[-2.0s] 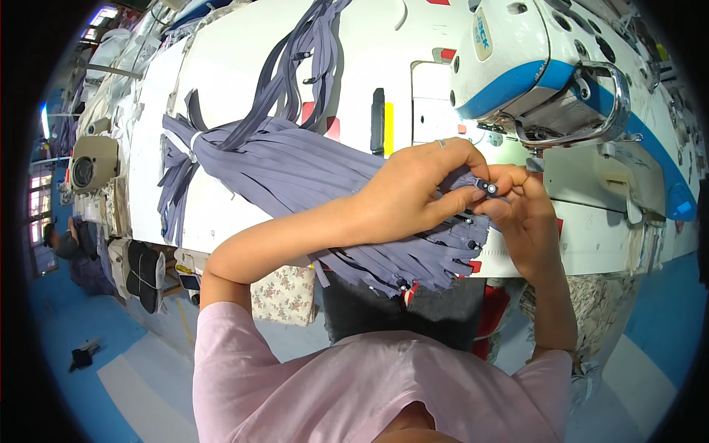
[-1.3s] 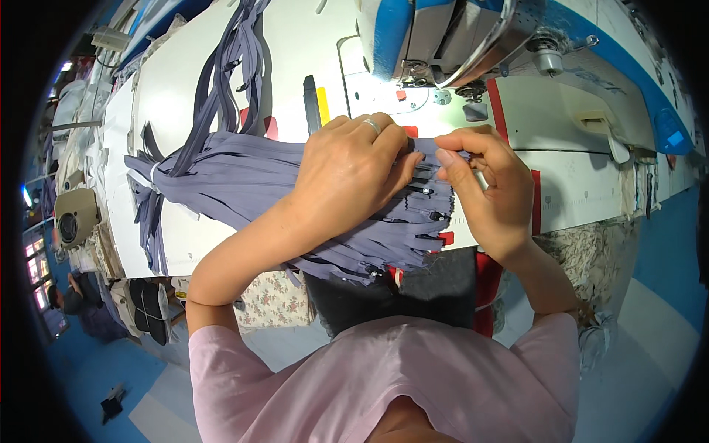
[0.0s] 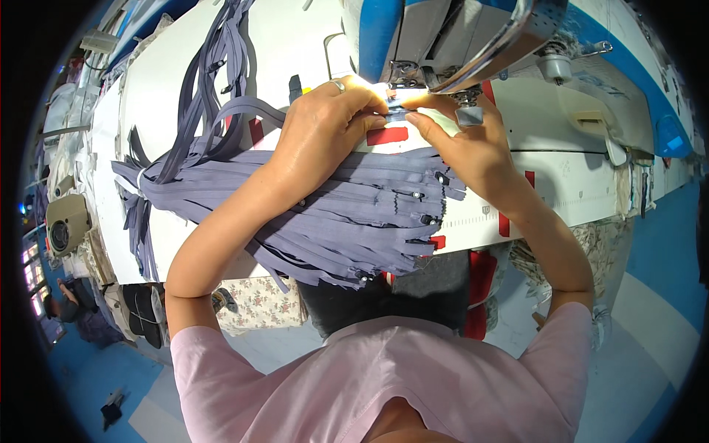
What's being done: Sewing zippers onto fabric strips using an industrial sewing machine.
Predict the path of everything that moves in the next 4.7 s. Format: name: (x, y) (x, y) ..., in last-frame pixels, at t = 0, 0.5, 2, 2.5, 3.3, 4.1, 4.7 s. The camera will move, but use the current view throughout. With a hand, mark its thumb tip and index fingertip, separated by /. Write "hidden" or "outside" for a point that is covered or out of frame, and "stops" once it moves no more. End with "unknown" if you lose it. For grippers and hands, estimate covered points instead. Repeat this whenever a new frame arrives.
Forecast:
left hand: (377, 121)/(375, 108) (380, 117)/(375, 108) (365, 102)/(347, 98) (358, 105)/(345, 94) stops
right hand: (415, 118)/(418, 107) (412, 125)/(422, 109) (413, 115)/(414, 94) (422, 108)/(423, 104) (431, 101)/(418, 91) (422, 104)/(414, 92) (425, 102)/(412, 93)

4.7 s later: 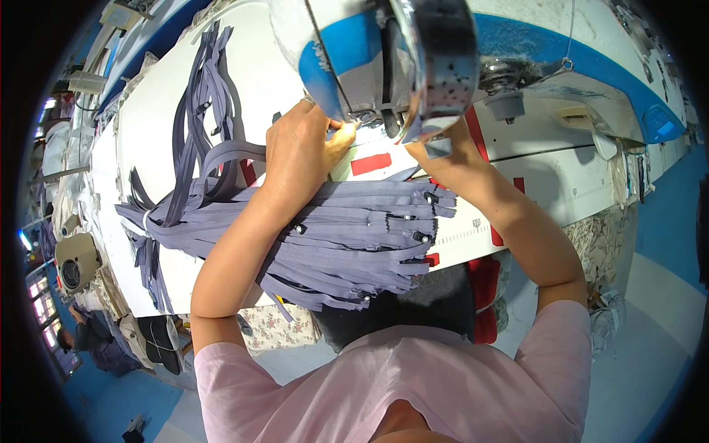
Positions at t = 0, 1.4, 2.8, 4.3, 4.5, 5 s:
gray-purple zipper: (250, 150) (242, 120) stops
gray-purple zipper: hidden (397, 168) (380, 155) (338, 125) stops
left hand: (344, 133)/(329, 125) (391, 175)/(376, 153) (370, 158)/(353, 150) (355, 126)/(350, 113) (352, 125)/(346, 111) (349, 126)/(342, 110)
right hand: (406, 124)/(393, 117) (419, 158)/(416, 163) (400, 150)/(393, 139) (400, 136)/(390, 114) (400, 140)/(389, 118) (402, 141)/(397, 127)

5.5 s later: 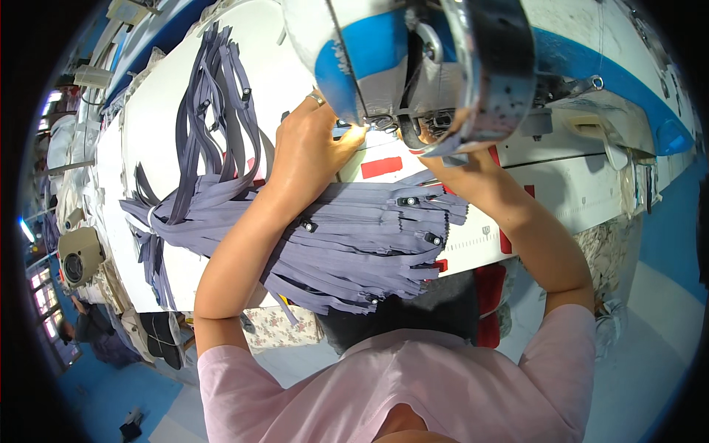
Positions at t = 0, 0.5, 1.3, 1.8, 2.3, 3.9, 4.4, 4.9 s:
gray-purple zipper: (341, 131) (342, 131) (343, 130) (344, 128) (345, 128) (255, 101) stops
gray-purple zipper: hidden hidden hidden hidden hidden (398, 173) (334, 151) (268, 166)
left hand: (357, 132)/(349, 114) (354, 137)/(351, 108) (356, 133)/(348, 111) (355, 134)/(344, 115) (358, 130)/(351, 108) (380, 178)/(369, 161) (301, 154)/(306, 143) (368, 152)/(364, 145)
right hand: (417, 145)/(413, 136) (425, 141)/(426, 134) (418, 135)/(405, 111) (415, 135)/(408, 122) (410, 137)/(410, 122) (422, 175)/(417, 171) (395, 148)/(397, 144) (410, 151)/(425, 140)

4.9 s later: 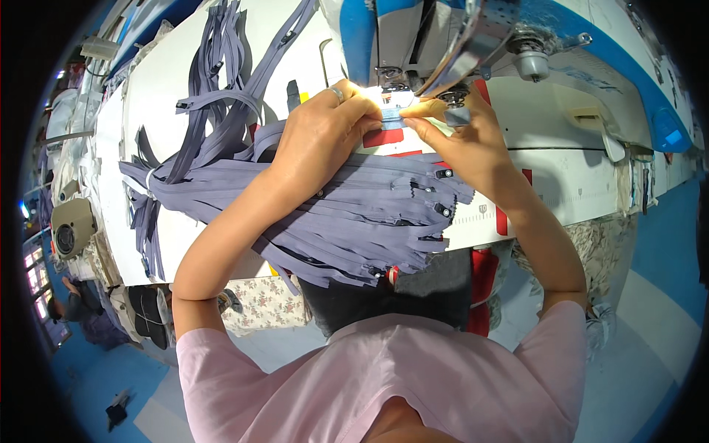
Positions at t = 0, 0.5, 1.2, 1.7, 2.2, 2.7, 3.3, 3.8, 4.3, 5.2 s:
left hand: (371, 124)/(368, 116) (377, 121)/(372, 114) (381, 116)/(367, 110) (385, 120)/(383, 113) (381, 122)/(376, 113) (376, 126)/(377, 117) (369, 107)/(357, 103) (367, 102)/(350, 99) stops
right hand: (412, 126)/(428, 116) (417, 126)/(435, 119) (417, 123)/(434, 121) (422, 129)/(440, 125) (415, 128)/(431, 125) (412, 135)/(404, 119) (410, 113)/(411, 98) (408, 109)/(408, 86) (411, 115)/(406, 86) (414, 109)/(410, 92)

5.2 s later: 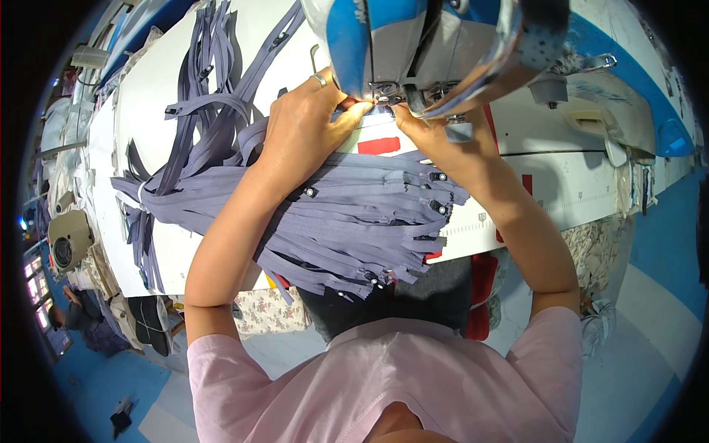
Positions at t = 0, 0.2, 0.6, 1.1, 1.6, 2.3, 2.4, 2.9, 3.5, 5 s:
gray-purple zipper: (255, 132) (254, 132) (255, 131) (255, 130) (256, 132) (255, 132) (257, 132) (258, 135) (264, 137) (255, 75)
left hand: (358, 111)/(344, 103) (360, 110)/(341, 103) (355, 110)/(337, 103) (351, 112)/(340, 100) (354, 110)/(339, 103) (353, 111)/(338, 101) (354, 111)/(341, 101) (356, 111)/(342, 104) (360, 110)/(342, 98) (316, 54)/(308, 29)
right hand: (410, 114)/(406, 97) (411, 116)/(406, 100) (413, 123)/(407, 108) (423, 124)/(409, 104) (410, 124)/(407, 105) (417, 122)/(407, 107) (421, 122)/(412, 106) (418, 130)/(406, 105) (418, 119)/(413, 101) outside

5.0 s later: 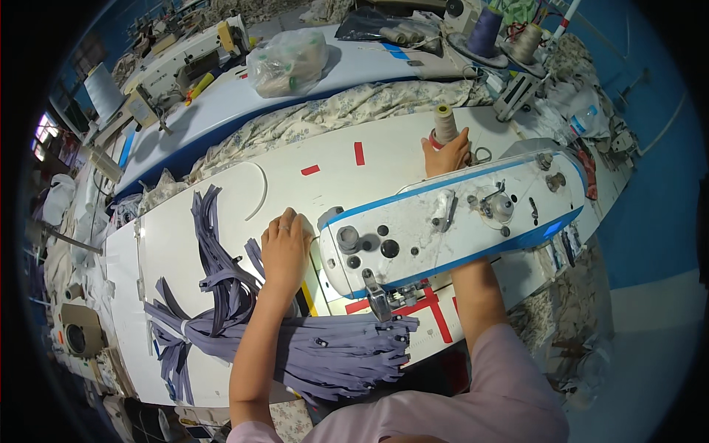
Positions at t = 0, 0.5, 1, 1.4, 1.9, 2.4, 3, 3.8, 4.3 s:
beige thread cone: (445, 124) (437, 120) (419, 133) (430, 132) hidden hidden hidden hidden hidden
red tape roll: (436, 141) hidden hidden hidden (425, 317) (430, 398) (434, 406) (421, 417) (416, 425)
left hand: (306, 238)/(299, 219) (312, 234)/(304, 212) (321, 226)/(312, 207) (329, 227)/(320, 210) (296, 293)/(294, 285) (431, 398)/(425, 385) (432, 416)/(431, 395) (390, 410)/(417, 389) (394, 430)/(404, 396)
right hand: (426, 141)/(466, 129) (424, 127)/(446, 125) (435, 139)/(439, 124) (466, 116)/(474, 108) (437, 327)/(420, 323) (452, 402)/(428, 402) (443, 410)/(429, 403) (447, 429)/(421, 432) (439, 431)/(419, 439)

